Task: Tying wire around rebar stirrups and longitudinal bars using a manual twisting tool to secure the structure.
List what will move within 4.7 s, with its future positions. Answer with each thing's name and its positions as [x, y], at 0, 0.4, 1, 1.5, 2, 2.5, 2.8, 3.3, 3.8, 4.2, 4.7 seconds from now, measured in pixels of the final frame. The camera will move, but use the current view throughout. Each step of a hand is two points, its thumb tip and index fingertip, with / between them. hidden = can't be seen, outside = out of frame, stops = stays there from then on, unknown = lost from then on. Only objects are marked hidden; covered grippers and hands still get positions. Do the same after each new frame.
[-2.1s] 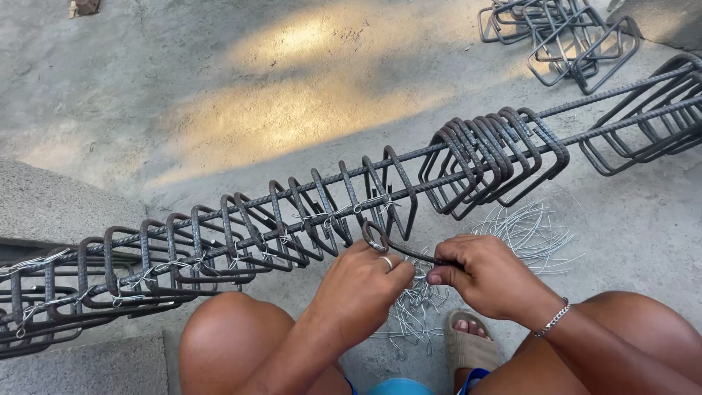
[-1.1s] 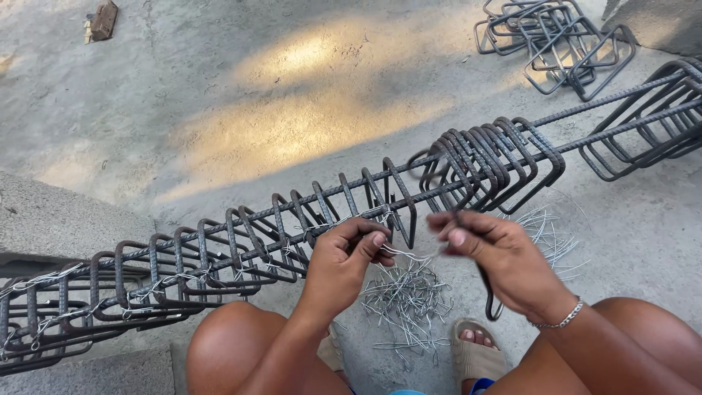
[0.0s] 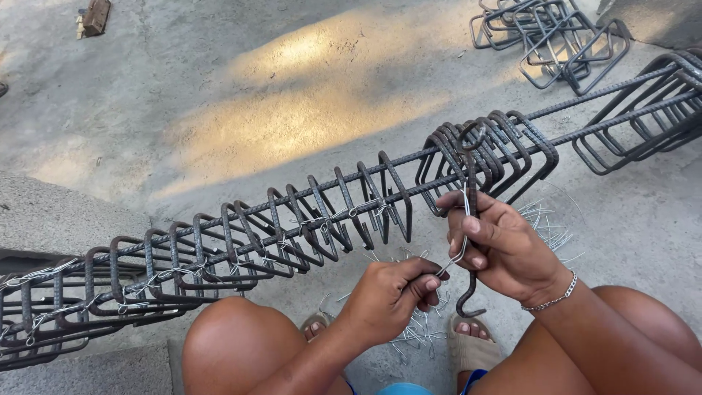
steel twisting hook with loop handle: [473, 214] [477, 208] [466, 227] [478, 241] [485, 241] [488, 205] [480, 235] [469, 231] [471, 243] [475, 236] [497, 231]
folded piece of silver tie wire: [461, 248] [454, 241] [462, 246] [456, 237] [462, 243] [465, 239] [464, 239] [463, 239] [448, 232] [454, 230] [467, 235]
left hand: [434, 281]/[440, 283] [432, 268]/[439, 287] [429, 276]/[434, 285] [427, 269]/[430, 281] [432, 274]/[434, 290] [431, 274]/[436, 286] [429, 277]/[431, 283] [428, 273]/[430, 288] [427, 264]/[431, 276] [432, 269]/[432, 277] [436, 281]/[445, 290]
right hand: [468, 222]/[443, 203] [462, 222]/[458, 209] [467, 225]/[433, 176] [462, 212]/[429, 195] [462, 223]/[444, 227] [460, 224]/[448, 214] [450, 256]/[435, 230] [444, 258]/[441, 253] [457, 221]/[438, 232] [472, 211]/[447, 232] [494, 211]/[465, 234]

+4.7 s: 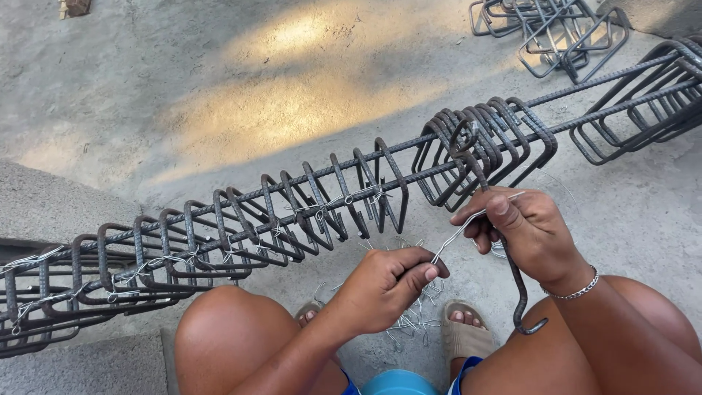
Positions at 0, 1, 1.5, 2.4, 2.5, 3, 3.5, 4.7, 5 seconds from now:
steel twisting hook with loop handle: [496, 219] [480, 247] [500, 235] [472, 258] [475, 258] [477, 257] [475, 258] [505, 208] [504, 211]
folded piece of silver tie wire: [465, 224] [469, 224] [472, 224] [465, 229] [468, 228] [464, 225] [461, 225] [444, 225] [444, 225]
left hand: [434, 270]/[443, 279] [430, 272]/[437, 267] [419, 269]/[428, 256] [436, 290]/[424, 297] [437, 288]/[424, 297] [439, 291]/[421, 301] [433, 267]/[421, 276] [424, 288]/[420, 300] [430, 289]/[425, 294]
right hand: [493, 199]/[463, 223] [462, 222]/[450, 245] [479, 210]/[460, 224] [449, 238]/[445, 264] [452, 236]/[443, 264] [454, 226]/[451, 246] [452, 224]/[457, 260] [451, 249]/[454, 225] [448, 250]/[451, 229]

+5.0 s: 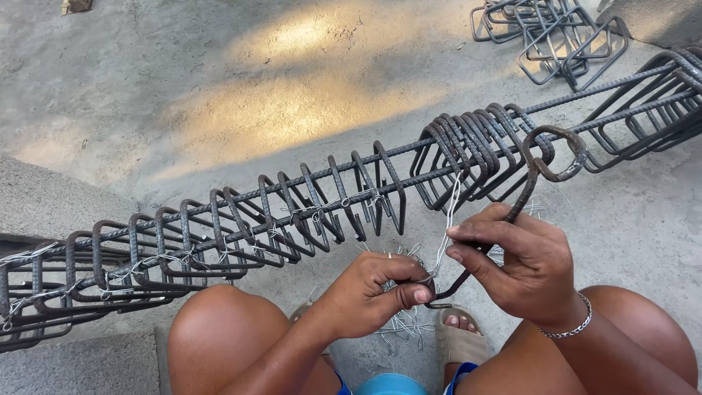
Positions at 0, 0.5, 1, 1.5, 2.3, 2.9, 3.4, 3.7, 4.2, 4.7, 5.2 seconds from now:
steel twisting hook with loop handle: [509, 219] [500, 247] [494, 223] [479, 221] [462, 257] [418, 261] [469, 191] [427, 221] [419, 227] [417, 226] [463, 183]
folded piece of silver tie wire: [448, 230] [455, 225] [455, 223] [438, 230] [374, 190] [318, 188] [418, 212] [432, 213] [415, 226] [406, 231] [436, 215]
left hand: [432, 294]/[426, 299] [418, 274]/[418, 269] [405, 256]/[414, 248] [408, 255]/[417, 250] [379, 230]/[390, 225] [330, 211]/[336, 207] [384, 244]/[411, 228] [388, 251]/[410, 239] [400, 241]/[419, 242] [394, 238]/[406, 238] [415, 248]/[416, 247]
right hand: [451, 256]/[455, 235] [445, 266]/[442, 249] [471, 232]/[461, 224] [477, 232]/[460, 233] [456, 274]/[445, 246] [460, 287]/[447, 290] [490, 227]/[471, 222] [453, 244]/[446, 229] [445, 243]/[435, 225] [442, 245]/[430, 222] [484, 206]/[484, 189]

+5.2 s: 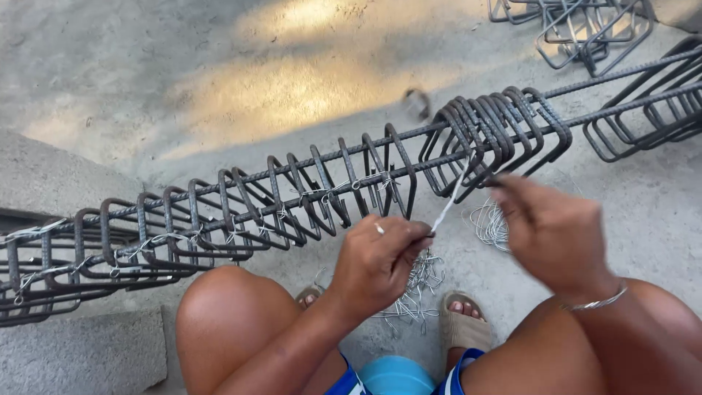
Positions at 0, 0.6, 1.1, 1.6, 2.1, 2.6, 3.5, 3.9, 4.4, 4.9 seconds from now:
steel twisting hook with loop handle: [477, 170] [607, 148] [460, 219] [427, 217] [479, 189] [440, 213] [519, 171] [425, 225] [470, 184] [449, 189]
folded piece of silver tie wire: [450, 203] [460, 200] [444, 212] [442, 203] [441, 195] [443, 197] [428, 233] [434, 257] [454, 242] [447, 234]
left hand: [426, 236]/[428, 236] [428, 252]/[431, 246] [428, 243]/[432, 239] [402, 228]/[413, 236] [412, 239]/[417, 234] [413, 236]/[419, 231] [420, 243]/[435, 228] [429, 243]/[426, 232] [448, 274]/[455, 265] [432, 262]/[448, 260]
right hand: [499, 195]/[500, 176] [549, 186]/[546, 172] [471, 248]/[469, 229] [444, 250]/[436, 236] [474, 223]/[468, 213] [461, 231]/[448, 226] [478, 217]/[481, 198] [440, 258]/[442, 247] [455, 220]/[460, 209] [456, 223]/[454, 184]

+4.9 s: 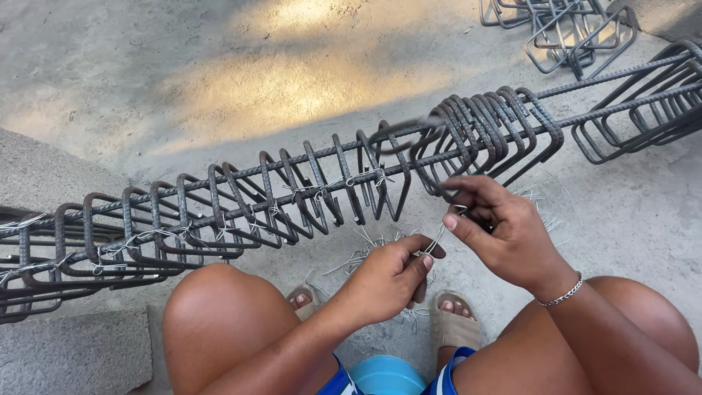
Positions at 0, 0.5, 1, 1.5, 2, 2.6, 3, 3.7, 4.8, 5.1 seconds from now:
steel twisting hook with loop handle: [441, 189] [435, 218] [436, 224] [432, 227] [429, 240] [441, 232] [419, 233] [430, 196] [419, 214] [424, 210]
folded piece of silver tie wire: [439, 234] [437, 229] [438, 229] [440, 232] [442, 239] [448, 246] [452, 263] [456, 258] [449, 260] [449, 256]
left hand: [424, 261]/[440, 259] [414, 255]/[424, 246] [408, 253]/[412, 228] [418, 261]/[425, 244] [424, 270]/[434, 260] [411, 260]/[435, 247] [450, 297]/[459, 278] [462, 306]/[490, 295] [459, 312]/[467, 305] [457, 306]/[466, 299]
right hand: [449, 222]/[447, 184] [453, 216]/[433, 190] [447, 220]/[432, 199] [447, 221]/[438, 203] [450, 229]/[439, 209] [458, 214]/[455, 222] [442, 230]/[429, 240] [444, 230]/[434, 223] [437, 231]/[413, 236] [441, 226]/[421, 219]

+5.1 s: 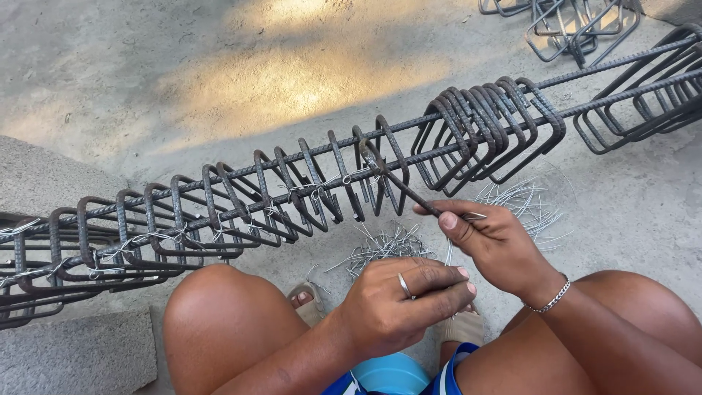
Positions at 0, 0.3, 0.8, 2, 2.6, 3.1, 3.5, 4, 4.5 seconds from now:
steel twisting hook with loop handle: [423, 203] [421, 206] [420, 211] [539, 162] [519, 179] [528, 175] [518, 175] [555, 160] [464, 210]
folded piece of silver tie wire: [450, 250] [450, 250] [442, 253] hidden hidden hidden hidden hidden [412, 160]
left hand: [458, 301]/[467, 294] [449, 295]/[458, 288] [431, 275]/[447, 271] [402, 202]/[411, 202] [402, 179]/[401, 181] [396, 184]/[393, 189] [400, 185]/[398, 190] [414, 200]/[410, 202] [411, 201]/[410, 206]
right hand: [441, 219]/[421, 212] [432, 226]/[423, 197] [425, 234]/[422, 196] [592, 131]/[549, 128] [571, 139]/[535, 139] [636, 118]/[584, 129] [605, 127]/[559, 134] outside/[604, 179] [478, 291]/[499, 275]

